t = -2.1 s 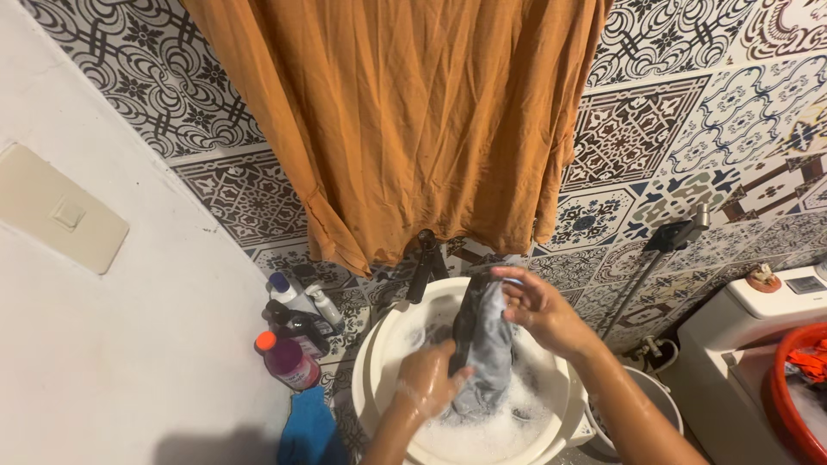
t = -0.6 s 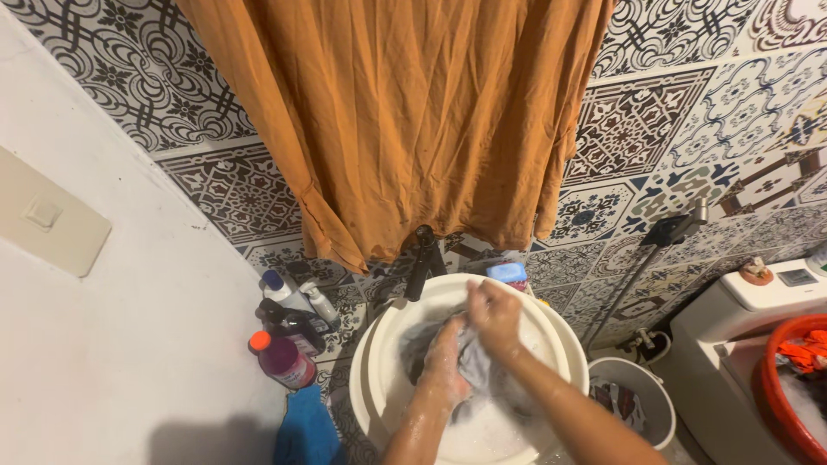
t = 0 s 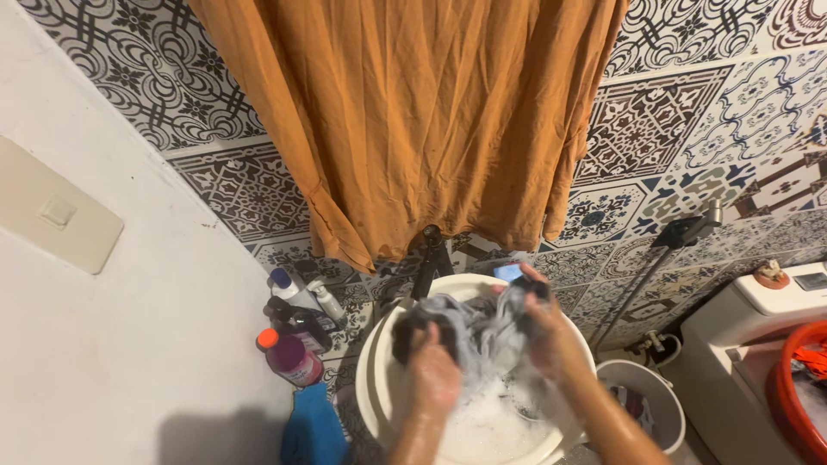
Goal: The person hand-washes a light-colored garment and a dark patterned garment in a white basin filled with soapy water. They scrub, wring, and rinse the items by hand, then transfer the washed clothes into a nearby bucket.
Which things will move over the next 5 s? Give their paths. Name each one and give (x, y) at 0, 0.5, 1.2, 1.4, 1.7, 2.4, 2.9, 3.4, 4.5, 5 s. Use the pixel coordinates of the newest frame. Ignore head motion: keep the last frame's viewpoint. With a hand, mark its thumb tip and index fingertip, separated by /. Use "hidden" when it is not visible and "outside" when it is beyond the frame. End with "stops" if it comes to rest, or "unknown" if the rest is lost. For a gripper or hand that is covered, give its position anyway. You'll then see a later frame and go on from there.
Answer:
light gray garment with black waistband: (478, 333) (474, 330) (471, 356) (464, 345) (467, 350) (484, 353) (481, 367) (500, 356) (483, 356) (477, 388)
left hand: (433, 325)/(435, 313) (458, 310)/(463, 319) (467, 317)/(476, 316) (452, 344)/(457, 337) (404, 336)/(431, 320) (471, 320)/(483, 316) (485, 320)/(470, 311) (453, 310)/(471, 305) (424, 332)/(441, 318) (462, 360)/(477, 351)
right hand: (521, 308)/(512, 293) (449, 312)/(455, 321) (485, 336)/(475, 315) (486, 352)/(482, 333) (534, 269)/(520, 278) (455, 347)/(453, 340) (492, 356)/(488, 319) (516, 295)/(520, 297) (496, 261)/(509, 282) (450, 356)/(450, 317)

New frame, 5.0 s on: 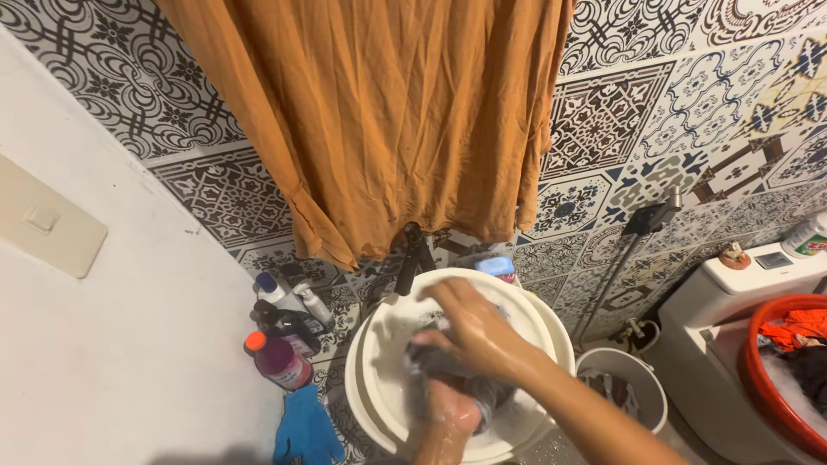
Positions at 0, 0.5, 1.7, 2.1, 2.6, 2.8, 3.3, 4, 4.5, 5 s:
light gray garment with black waistband: (465, 377) (465, 351) (478, 364) (484, 359) (456, 332) (459, 325) (453, 319) (449, 328) (471, 347) (473, 323)
left hand: (450, 351)/(464, 342) (427, 336)/(432, 327) (468, 312)/(477, 316) (475, 328)/(481, 327) (455, 293)/(453, 275) (477, 297)/(471, 264) (429, 304)/(421, 270) (377, 321)/(367, 299) (458, 310)/(458, 299) (458, 304)/(459, 291)
right hand: (435, 342)/(434, 306) (483, 418)/(473, 398) (467, 302)/(471, 313) (466, 280)/(472, 288) (481, 347)/(492, 318) (481, 346)/(482, 331) (516, 303)/(511, 299) (547, 289)/(535, 280) (452, 299)/(454, 299) (453, 310)/(454, 314)

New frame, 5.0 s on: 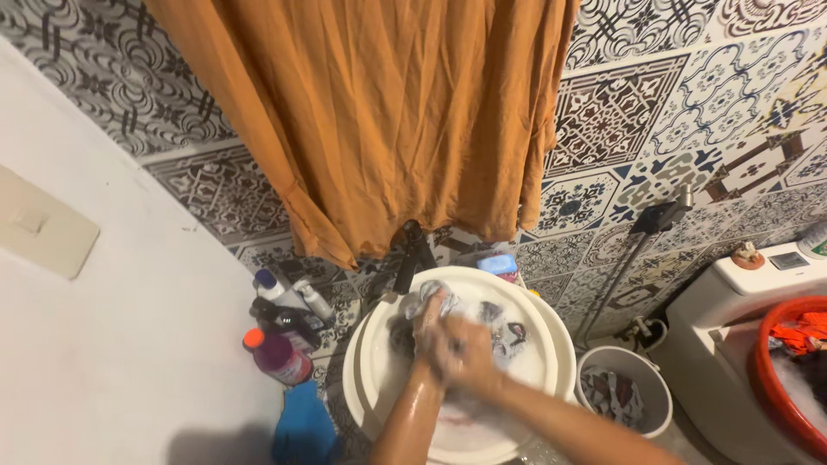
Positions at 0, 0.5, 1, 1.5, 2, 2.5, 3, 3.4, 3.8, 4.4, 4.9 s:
light gray garment with black waistband: (465, 329) (455, 339) (460, 337) (469, 340) (470, 358) (463, 353) (457, 341) (464, 348) (469, 357) (459, 334) (472, 337)
left hand: (451, 309)/(452, 295) (428, 338)/(423, 330) (416, 339)/(425, 331) (445, 317)/(453, 314) (458, 317)/(464, 316) (428, 381)/(429, 356) (456, 330)/(467, 325) (453, 311)/(467, 314) (460, 318)/(469, 319) (429, 374)/(424, 360) (450, 323)/(451, 310)
right hand: (444, 316)/(445, 321) (479, 289)/(485, 271) (526, 282)/(503, 285) (432, 303)/(437, 322) (462, 278)/(474, 293) (508, 356)/(500, 327) (447, 340)/(448, 325) (442, 323)/(444, 316) (452, 286)/(464, 292) (512, 318)/(514, 321) (419, 316)/(428, 323)

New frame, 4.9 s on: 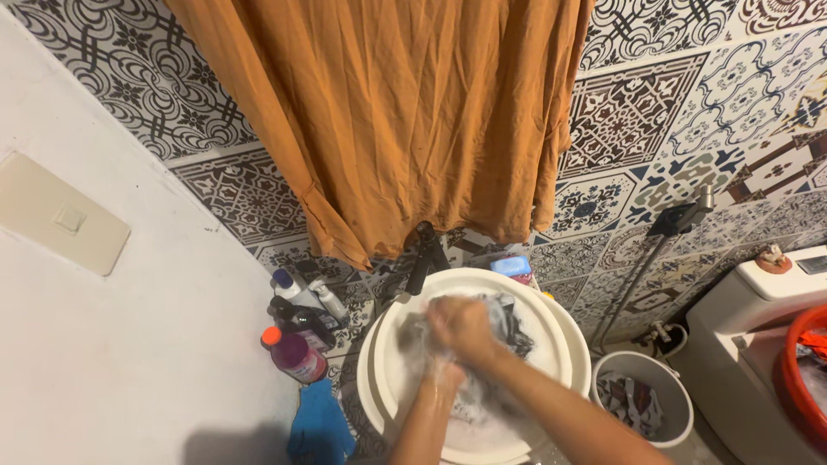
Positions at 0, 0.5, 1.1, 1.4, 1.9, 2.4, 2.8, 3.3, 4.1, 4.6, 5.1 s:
light gray garment with black waistband: (485, 336) (483, 351) (480, 349) (470, 341) (470, 339) (462, 336) (477, 324) (483, 336) (474, 340) (458, 337) (476, 341)
left hand: (463, 321)/(464, 308) (453, 316)/(451, 309) (439, 349)/(444, 342) (452, 306)/(463, 300) (453, 301)/(464, 296) (451, 359)/(417, 329) (421, 326)/(419, 321) (464, 305)/(469, 297) (441, 343)/(438, 334) (393, 331)/(411, 321) (448, 311)/(464, 308)
right hand: (432, 313)/(440, 320) (461, 278)/(475, 282) (524, 306)/(516, 299) (450, 334)/(456, 344) (456, 308)/(456, 322) (497, 333)/(509, 322) (547, 278)/(528, 267) (442, 330)/(443, 322) (495, 311)/(484, 290) (503, 307)/(491, 294) (436, 324)/(438, 328)

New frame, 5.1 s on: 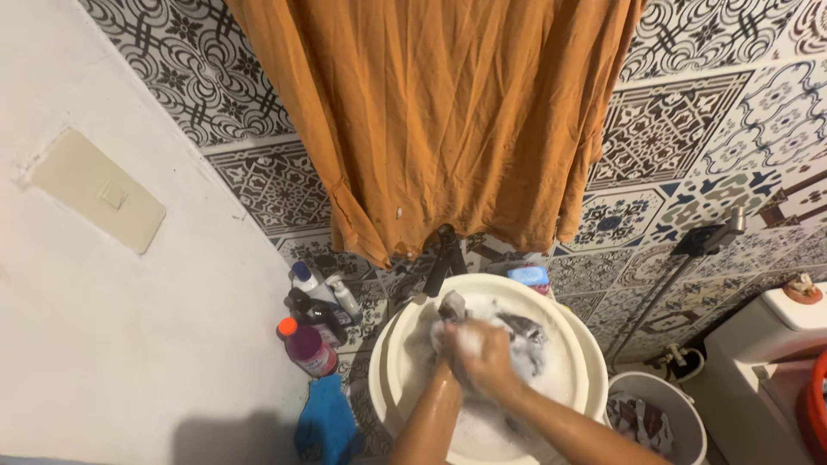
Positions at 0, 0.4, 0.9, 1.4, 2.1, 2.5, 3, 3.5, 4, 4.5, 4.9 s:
light gray garment with black waistband: (491, 338) (486, 341) (488, 328) (499, 329) (492, 340) (508, 334) (505, 317) (490, 344) (489, 347) (504, 343) (498, 339)
left hand: (465, 306)/(480, 304) (477, 308)/(492, 308) (467, 355)/(455, 354) (462, 306)/(474, 297) (475, 296)/(493, 299) (502, 265)/(505, 266) (451, 249)/(444, 246) (444, 339)/(457, 311) (428, 333)/(428, 338) (453, 359)/(445, 340) (477, 304)/(486, 297)
right hand: (454, 318)/(455, 321) (487, 289)/(481, 307) (481, 381)/(479, 348) (476, 332)/(475, 327) (491, 290)/(490, 295) (522, 313)/(532, 304) (577, 304)/(567, 286) (545, 359)/(531, 331) (580, 335)/(573, 322) (611, 306)/(609, 298) (492, 310)/(489, 324)

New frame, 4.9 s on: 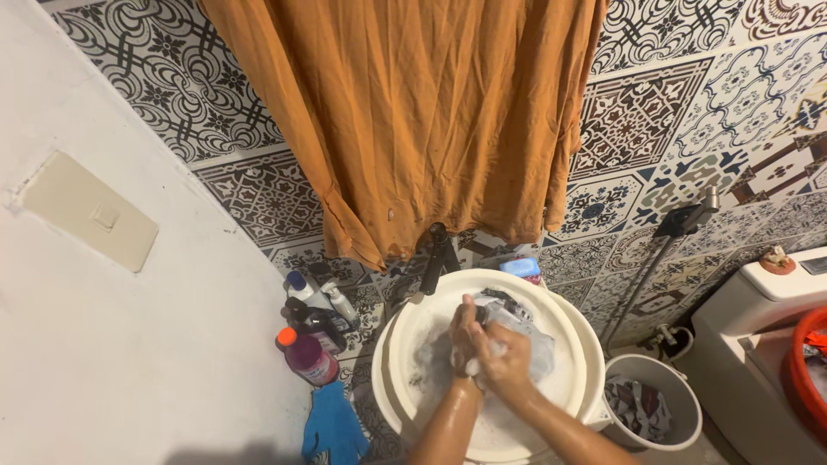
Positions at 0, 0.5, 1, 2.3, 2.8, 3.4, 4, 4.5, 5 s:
light gray garment with black waistband: (498, 340) (498, 337) (494, 348) (493, 343) (503, 343) (499, 352) (490, 339) (482, 361) (481, 286)
left hand: (474, 307)/(482, 299) (472, 299)/(481, 298) (487, 316)/(477, 317) (440, 320)/(448, 315) (456, 313)/(475, 315) (470, 332)/(466, 313) (478, 372)/(450, 336) (459, 352)/(442, 336) (498, 315)/(491, 296)
right hand: (489, 311)/(488, 325) (475, 302)/(471, 311) (503, 346)/(489, 338) (527, 313)/(529, 319) (460, 312)/(459, 323) (486, 270)/(488, 271) (470, 355)/(458, 323) (477, 328)/(463, 312) (467, 218)/(469, 211)

